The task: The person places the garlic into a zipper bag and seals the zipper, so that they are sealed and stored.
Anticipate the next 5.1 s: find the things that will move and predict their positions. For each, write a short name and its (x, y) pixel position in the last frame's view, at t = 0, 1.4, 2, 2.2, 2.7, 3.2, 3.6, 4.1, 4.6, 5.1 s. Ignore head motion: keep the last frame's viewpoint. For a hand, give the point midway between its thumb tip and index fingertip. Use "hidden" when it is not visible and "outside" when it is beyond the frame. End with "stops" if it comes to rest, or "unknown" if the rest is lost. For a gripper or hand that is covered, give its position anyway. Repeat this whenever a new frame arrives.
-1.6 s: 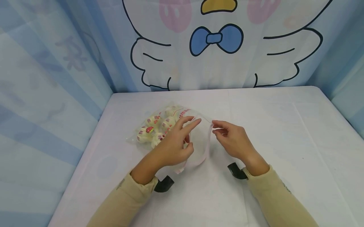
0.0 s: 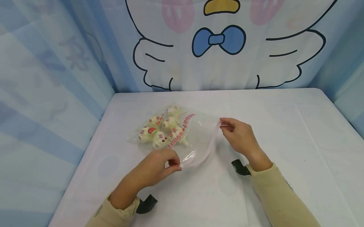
left hand: (180, 168) (180, 161) (181, 160) (181, 160) (181, 159) (180, 158) (180, 157) (177, 155) (174, 154) (173, 153)
right hand: (222, 123) (182, 157) (180, 159) (181, 159) (183, 158) (185, 157) (189, 155) (196, 151) (206, 143) (215, 139)

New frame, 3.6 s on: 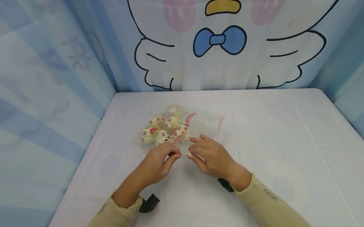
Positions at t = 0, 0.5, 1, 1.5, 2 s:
left hand: (182, 157) (179, 154) (176, 153) (175, 152) (178, 154)
right hand: (191, 155) (198, 150) (207, 143) (216, 138) (216, 139)

